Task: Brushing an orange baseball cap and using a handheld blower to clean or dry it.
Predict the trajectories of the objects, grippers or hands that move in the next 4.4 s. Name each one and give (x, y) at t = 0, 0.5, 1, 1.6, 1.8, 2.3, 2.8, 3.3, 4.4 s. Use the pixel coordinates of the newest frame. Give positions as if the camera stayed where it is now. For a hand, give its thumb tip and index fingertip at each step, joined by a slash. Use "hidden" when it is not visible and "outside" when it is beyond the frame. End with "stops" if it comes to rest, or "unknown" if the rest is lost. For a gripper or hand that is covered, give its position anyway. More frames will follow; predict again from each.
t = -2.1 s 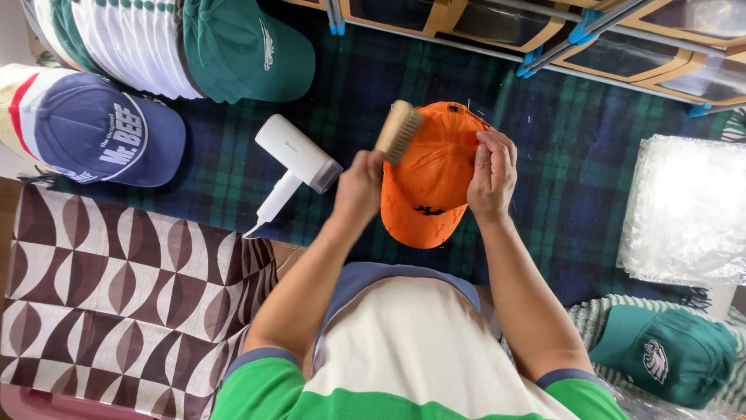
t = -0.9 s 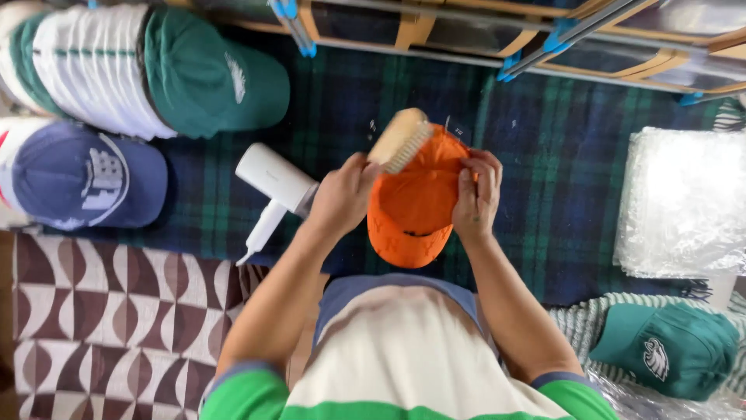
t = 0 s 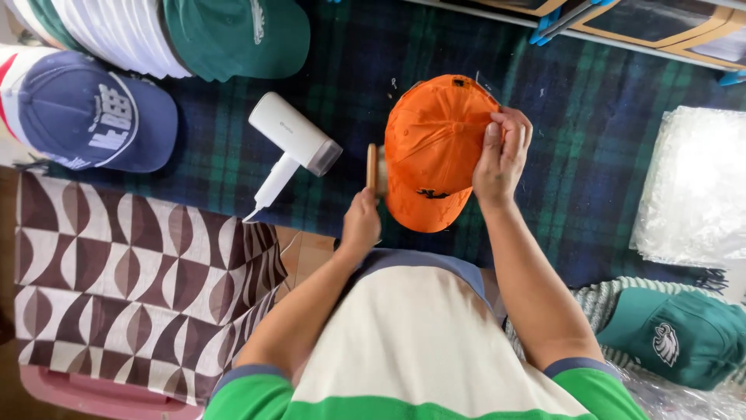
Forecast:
wooden bristle brush: (374, 173) (363, 192) (392, 196) (417, 213) (489, 224) (492, 219) (522, 189) (475, 160) (506, 85)
left hand: (367, 188)/(375, 199) (359, 209)/(362, 211) (323, 186)/(352, 189) (381, 184)/(389, 185) (381, 186)/(386, 187) (378, 185)/(383, 187) (378, 186)/(383, 190) (378, 185)/(384, 190) (410, 164)/(405, 123)
right hand: (495, 126)/(492, 119) (402, 225)/(390, 202) (418, 226)/(422, 214) (436, 234)/(446, 230) (504, 251)/(510, 247) (507, 238)/(516, 234) (533, 215)/(539, 212) (484, 195)/(494, 197) (516, 125)/(519, 137)

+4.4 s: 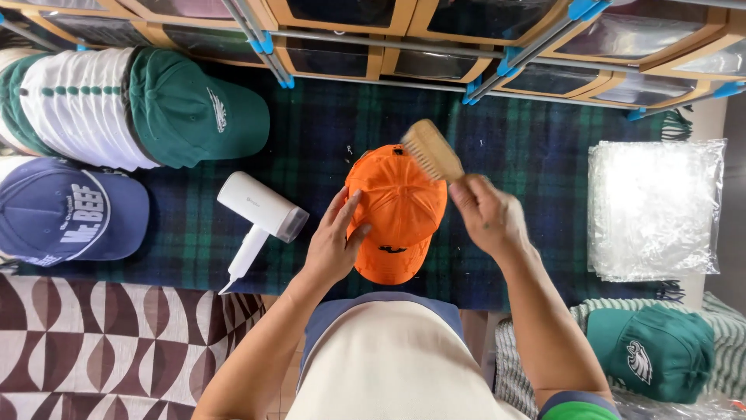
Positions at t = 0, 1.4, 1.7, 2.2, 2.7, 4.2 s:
wooden bristle brush: (436, 154) (445, 163) (449, 188) (447, 205) (432, 148) (419, 169)
left hand: (368, 226)/(358, 191) (388, 197)/(402, 184) (386, 193)/(399, 178) (392, 193)/(400, 178) (387, 196)/(400, 183) (400, 172)/(378, 185)
right hand: (450, 186)/(456, 195) (467, 190)/(467, 186) (459, 202)/(450, 215) (454, 235)/(441, 237) (459, 173)/(448, 183) (445, 181)/(441, 165)

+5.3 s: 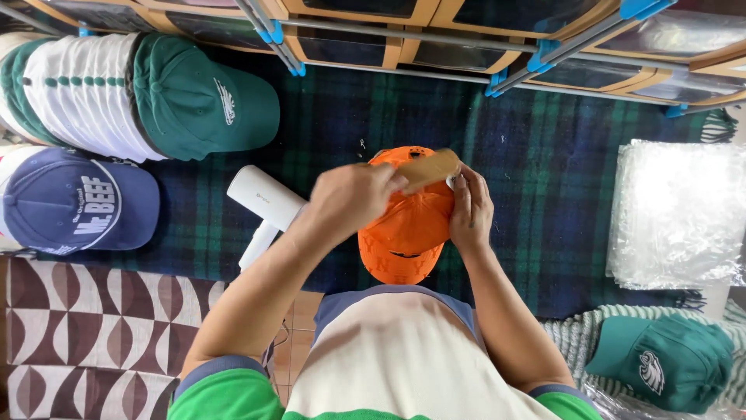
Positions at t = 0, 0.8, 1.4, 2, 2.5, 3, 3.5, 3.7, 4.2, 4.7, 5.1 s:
wooden bristle brush: (424, 171) (338, 173) (369, 139) (351, 193) (347, 207) (358, 174) (344, 235) (385, 217) (347, 240) (430, 275) (432, 272)
left hand: (399, 184)/(384, 186) (331, 183)/(324, 200) (359, 139)/(346, 153) (339, 217)/(348, 234) (338, 228)/(352, 237) (345, 191)/(348, 202) (363, 259)/(367, 266) (343, 253)/(344, 237) (307, 243)/(346, 231) (359, 236)/(367, 232) (361, 236)/(368, 234)
right hand: (463, 180)/(457, 166) (465, 179)/(458, 163) (465, 177)/(460, 163) (466, 177)/(461, 164) (470, 181)/(462, 166) (467, 177)/(463, 163) (374, 284)/(373, 256) (402, 257)/(408, 231) (371, 268)/(369, 244) (450, 298)/(453, 282) (467, 282)/(457, 270)

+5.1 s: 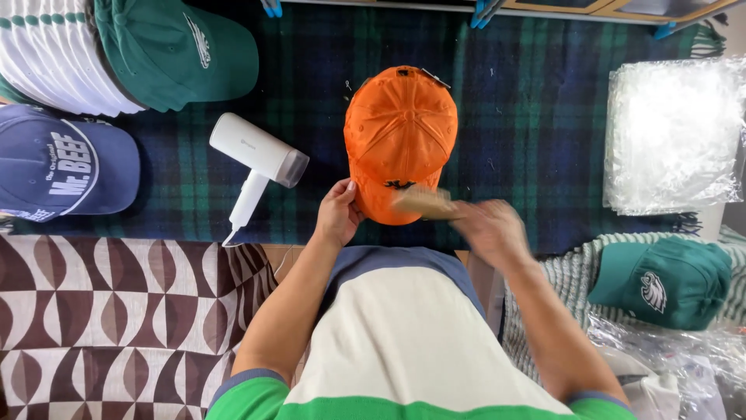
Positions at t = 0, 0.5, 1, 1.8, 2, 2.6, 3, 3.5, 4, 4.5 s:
wooden bristle brush: (427, 204) (399, 222) (459, 146) (467, 136) (497, 124) (476, 132) (477, 129) stops
white handheld blower: (258, 153) (258, 153) (258, 153) (258, 153) (258, 153) (258, 153) (258, 153) (232, 134) (361, 42) (439, 49)
left hand: (351, 183)/(358, 181) (350, 183)/(356, 183) (349, 183)/(354, 182) (351, 182)/(356, 182) (350, 183)/(356, 183) (352, 185)/(357, 185) (295, 184)/(281, 169) (257, 162)/(242, 156) (355, 95)/(321, 72) (393, 90)/(391, 63)
right hand: (462, 211)/(452, 201) (431, 225)/(427, 216) (475, 181)/(475, 168) (474, 161)/(468, 166) (490, 161)/(496, 153) (472, 165)/(481, 159) (436, 126)/(448, 95) (428, 95)/(430, 69) (428, 90)/(427, 75) (456, 91)/(439, 79)

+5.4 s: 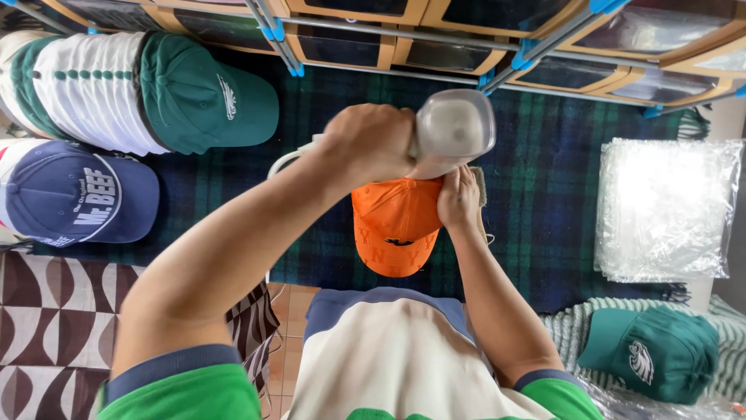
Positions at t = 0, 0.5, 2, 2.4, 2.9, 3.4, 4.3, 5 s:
white handheld blower: (450, 133) (409, 111) (324, 130) (440, 135) (459, 135) (434, 91) (359, 156) (367, 168)
left hand: (414, 167)/(400, 141) (395, 151)/(374, 132) (315, 155)/(300, 160) (406, 168)/(387, 145) (410, 156)/(403, 142) (408, 118)/(396, 110) (357, 199)/(333, 185) (354, 212)/(328, 187)
right hand: (458, 164)/(445, 149) (455, 159)/(445, 145) (451, 159)/(444, 144) (463, 167)/(452, 150) (465, 167)/(452, 155) (463, 165)/(451, 153) (403, 152)/(406, 132) (408, 146)/(409, 132)

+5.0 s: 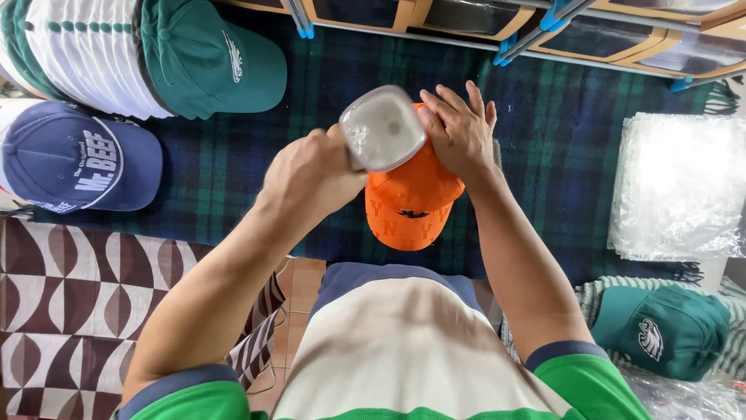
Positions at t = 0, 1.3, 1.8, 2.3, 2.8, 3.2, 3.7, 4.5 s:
white handheld blower: (382, 129) (321, 162) (321, 165) (320, 151) (336, 90) (342, 80) (339, 130) (412, 96)
left hand: (369, 175)/(341, 148) (330, 184)/(324, 189) (329, 186)/(323, 197) (326, 176)/(321, 181) (333, 118)/(325, 128) (334, 113)/(330, 102) (342, 164)/(320, 157) (395, 140)/(370, 121)
right hand: (424, 110)/(424, 95) (432, 103)/(426, 93) (430, 102)/(425, 94) (432, 106)/(427, 92) (433, 104)/(429, 93) (440, 107)/(439, 102) (437, 106)/(435, 100) (447, 109)/(441, 115)

